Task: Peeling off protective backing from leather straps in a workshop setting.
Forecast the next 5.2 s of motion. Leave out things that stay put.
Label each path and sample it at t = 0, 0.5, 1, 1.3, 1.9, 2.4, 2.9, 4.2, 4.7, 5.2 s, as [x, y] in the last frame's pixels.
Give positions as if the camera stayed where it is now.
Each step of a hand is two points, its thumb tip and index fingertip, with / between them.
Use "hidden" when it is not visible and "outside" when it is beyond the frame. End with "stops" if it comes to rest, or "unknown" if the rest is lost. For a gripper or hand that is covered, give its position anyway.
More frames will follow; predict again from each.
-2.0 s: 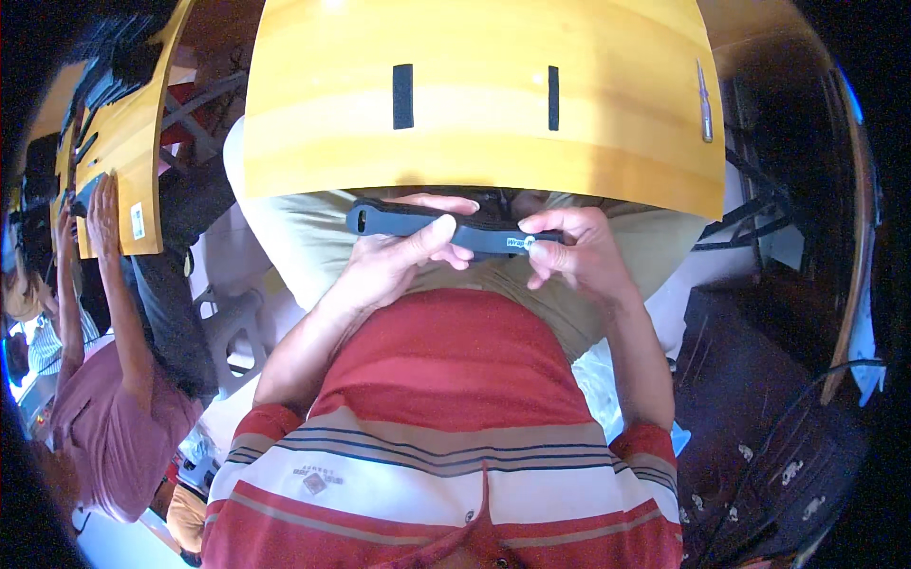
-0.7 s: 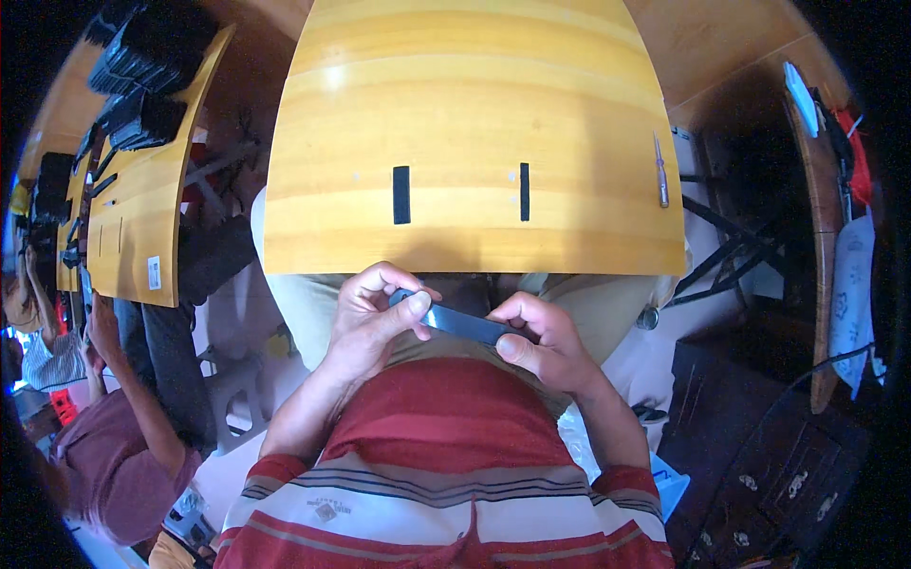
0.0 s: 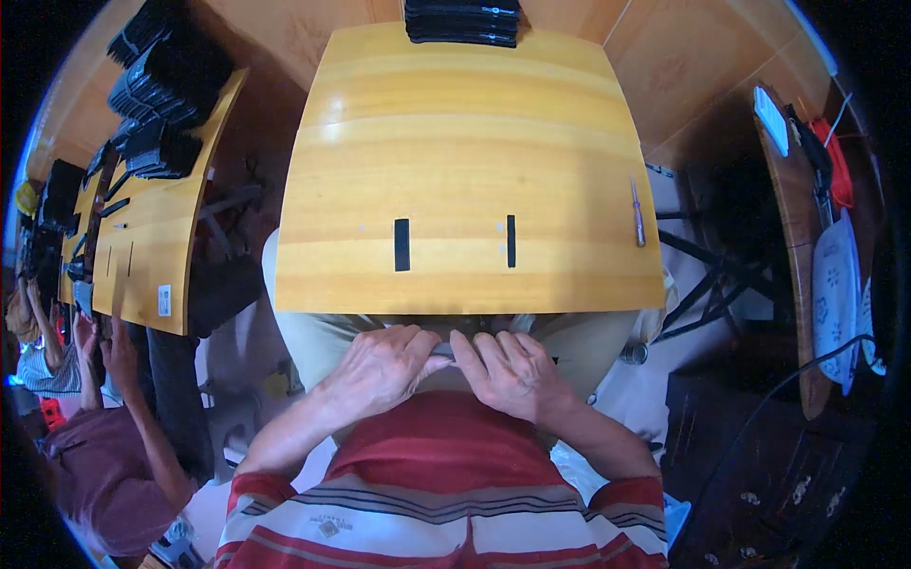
bundle of black straps: [443, 350] [445, 334] [459, 321] [450, 301] [413, 253] [380, 192] [377, 142] [382, 109] stops
small screwdriver: [638, 213] [638, 213] [638, 213] [638, 213] [638, 213] [637, 207] [552, 165] [464, 135] stops
left hand: [444, 365]/[427, 345] [429, 355]/[413, 336] [425, 343]/[416, 317] [412, 316]/[399, 297] [405, 256]/[412, 240] [409, 197]/[420, 195] [426, 148]/[424, 144] [445, 133]/[431, 120] stops
right hand: [468, 363]/[460, 334] [486, 344]/[481, 316] [506, 328]/[516, 303] [513, 303]/[521, 280] [482, 282]/[502, 255] [633, 219]/[643, 204] [560, 176]/[558, 162] [470, 145]/[460, 128] [473, 153]/[465, 135] [474, 153]/[467, 135]

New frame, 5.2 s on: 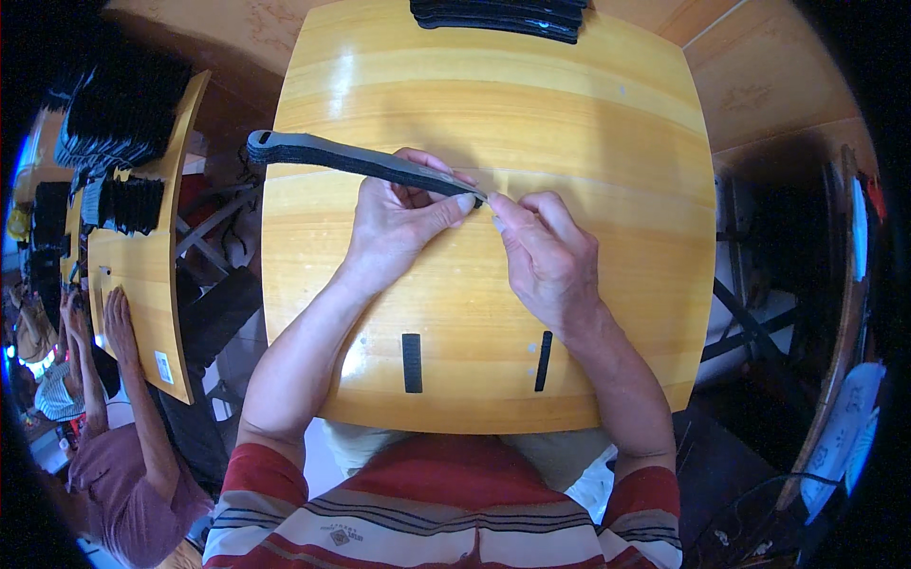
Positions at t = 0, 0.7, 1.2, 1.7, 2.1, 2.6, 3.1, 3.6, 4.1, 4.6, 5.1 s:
bundle of black straps: [367, 162] [368, 169] [373, 176] [373, 165] [362, 169] [365, 165] [364, 158] [374, 151] [371, 154] [377, 164] [405, 172]
small screwdriver: [491, 201] [496, 205] [504, 206] [508, 211] hidden hidden hidden hidden [534, 258] [529, 254] [536, 264]
left hand: [470, 199]/[448, 171] [470, 198]/[449, 179] [473, 204]/[453, 185] [455, 197]/[449, 178] [473, 198]/[455, 174] [474, 208]/[458, 188] [482, 213]/[452, 190] [476, 227]/[449, 205] [469, 221]/[450, 191] [475, 238]/[463, 207] [485, 254]/[479, 235]
right hand: [507, 223]/[498, 200] [512, 228]/[497, 206] [517, 238]/[497, 209] [497, 222]/[488, 201] [495, 219]/[485, 193] [500, 224]/[490, 197] [498, 223]/[483, 199] [522, 230]/[490, 208] [500, 234]/[481, 208] [483, 217]/[479, 211] [487, 225]/[483, 229]

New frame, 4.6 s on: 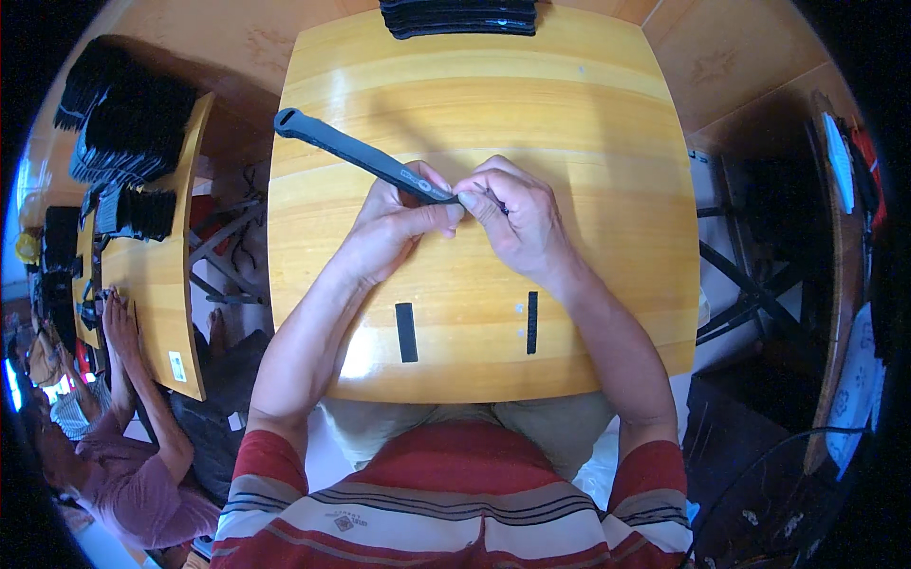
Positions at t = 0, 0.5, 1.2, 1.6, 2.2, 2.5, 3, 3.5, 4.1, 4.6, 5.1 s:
bundle of black straps: [370, 158] [393, 162] [351, 286] [345, 414] [333, 414] [336, 411] [337, 407] [333, 402] [347, 395] [365, 420] [355, 398]
small screwdriver: [491, 202] [491, 201] [463, 323] [410, 284] [356, 243] [358, 246] [327, 231] [321, 215] [363, 92] [350, 28] [393, 36]
black strap with white logo: hidden hidden [362, 298] [603, 30] [325, 206] [327, 205] [309, 198] [303, 186] [316, 175] stops
left hand: [458, 215]/[446, 190] [468, 227]/[462, 213] [425, 385]/[428, 373] [389, 487]/[389, 467] [396, 464]/[396, 448] [399, 460]/[398, 445] [401, 459]/[401, 443] [400, 453]/[400, 438] [406, 441]/[399, 423] [415, 441]/[413, 425] [414, 430]/[411, 416]
right hand: [464, 196]/[460, 192] [466, 200]/[464, 205] [443, 295]/[443, 299] [687, 79]/[682, 77] [358, 249]/[366, 229] [350, 266]/[356, 238] [328, 243]/[335, 222] [319, 228]/[327, 210] [346, 103]/[358, 98] [329, 66]/[364, 44] [369, 48]/[393, 58]

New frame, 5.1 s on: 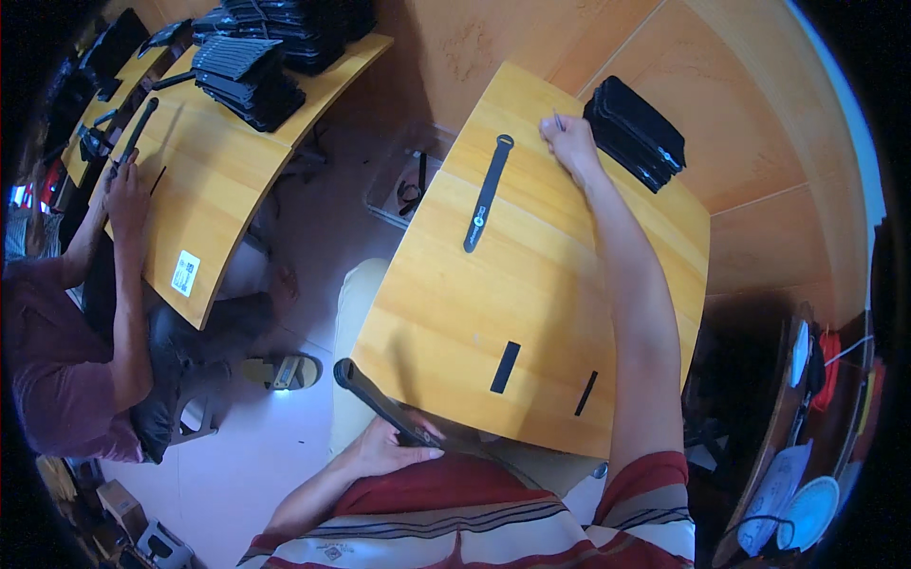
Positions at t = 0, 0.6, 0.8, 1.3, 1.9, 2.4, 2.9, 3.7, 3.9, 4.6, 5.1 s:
bundle of black straps: [384, 405] [374, 398] [385, 390] [398, 400] [406, 396] [408, 397] [400, 410] [396, 455] [393, 449] [401, 423] [426, 435]
small screwdriver: [561, 125] [595, 283] [569, 355] [507, 454] [507, 451] [503, 449] [491, 438] [486, 436] hidden hidden hidden
left hand: [438, 453]/[438, 439] [441, 447]/[440, 433] [454, 439]/[452, 416] [471, 444]/[470, 417] [473, 442]/[476, 415] [474, 440]/[474, 414] [478, 437]/[476, 418] [471, 439]/[466, 424] [472, 441]/[467, 427] [481, 452]/[470, 436] [468, 476]/[468, 463]
right hand: [539, 121]/[547, 139] [584, 286]/[591, 272] [564, 363]/[562, 344] [504, 459]/[502, 443] [501, 455]/[499, 436] [503, 454]/[502, 441] [497, 450]/[500, 437] [501, 450]/[497, 435] [497, 446]/[494, 432] [495, 456]/[487, 443] [498, 481]/[482, 463]

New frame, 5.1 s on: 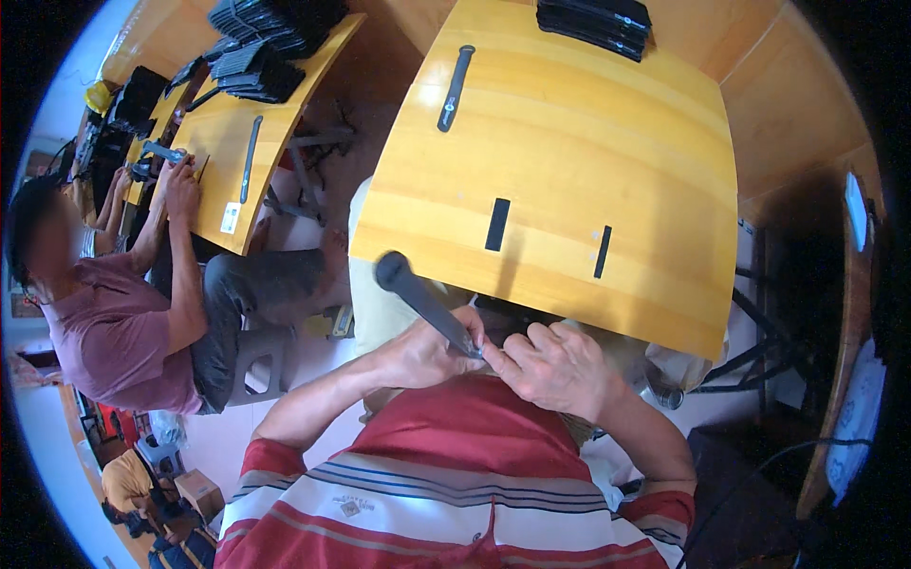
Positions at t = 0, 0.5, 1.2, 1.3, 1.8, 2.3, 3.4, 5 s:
bundle of black straps: [430, 307] [437, 273] [456, 291] [472, 292] [423, 313] [399, 307] [413, 295] [365, 263]
black strap with white logo: hidden [428, 279] [435, 309] [450, 309] [716, 98] [537, 95] [497, 88] [490, 119]
left hand: [481, 359]/[478, 340] [479, 354]/[481, 324] [458, 382]/[473, 363] [453, 378]/[474, 360] [403, 381]/[411, 372] [384, 347]/[419, 353] [426, 357]/[447, 335] [436, 303]/[432, 274]
right hand: [516, 366]/[494, 339] [494, 363]/[486, 338] [493, 347]/[491, 342] [478, 361]/[473, 356] [761, 125]/[755, 126] [536, 153]/[538, 144] [506, 131]/[507, 124] [472, 322]/[462, 298]

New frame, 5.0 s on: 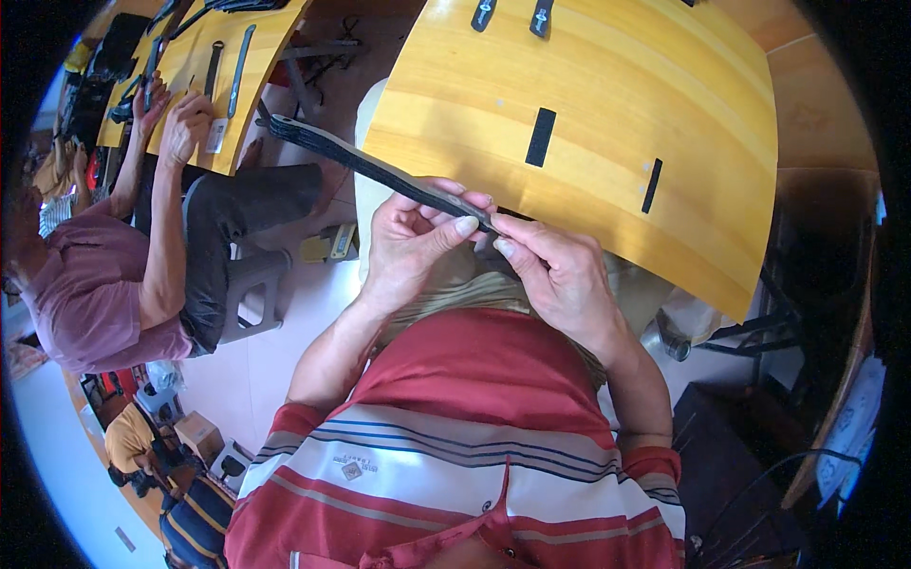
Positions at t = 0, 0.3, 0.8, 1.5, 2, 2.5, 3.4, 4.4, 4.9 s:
bundle of black straps: [379, 172] [379, 174] [367, 189] [398, 258] [373, 210] [376, 228] [406, 202] [465, 163] [446, 213]
small screwdriver: hidden hidden hidden hidden hidden hidden hidden [547, 264] [820, 166]
black strap with white logo: hidden hidden hidden hidden hidden hidden hidden [466, 170] [775, 73]
left hand: [465, 222]/[461, 188] [467, 223]/[462, 186] [472, 221]/[465, 190] [472, 235]/[461, 208] [470, 231]/[463, 203] [486, 237]/[473, 213] [490, 275]/[490, 247] [474, 246]/[480, 249] [431, 271]/[431, 285]
right hand: [506, 247]/[497, 218] [507, 248]/[497, 218] [508, 246]/[497, 219] [513, 246]/[494, 212] [509, 244]/[494, 214] [513, 248]/[496, 220] [527, 279]/[500, 260] [503, 260]/[502, 247] [806, 120]/[803, 118]

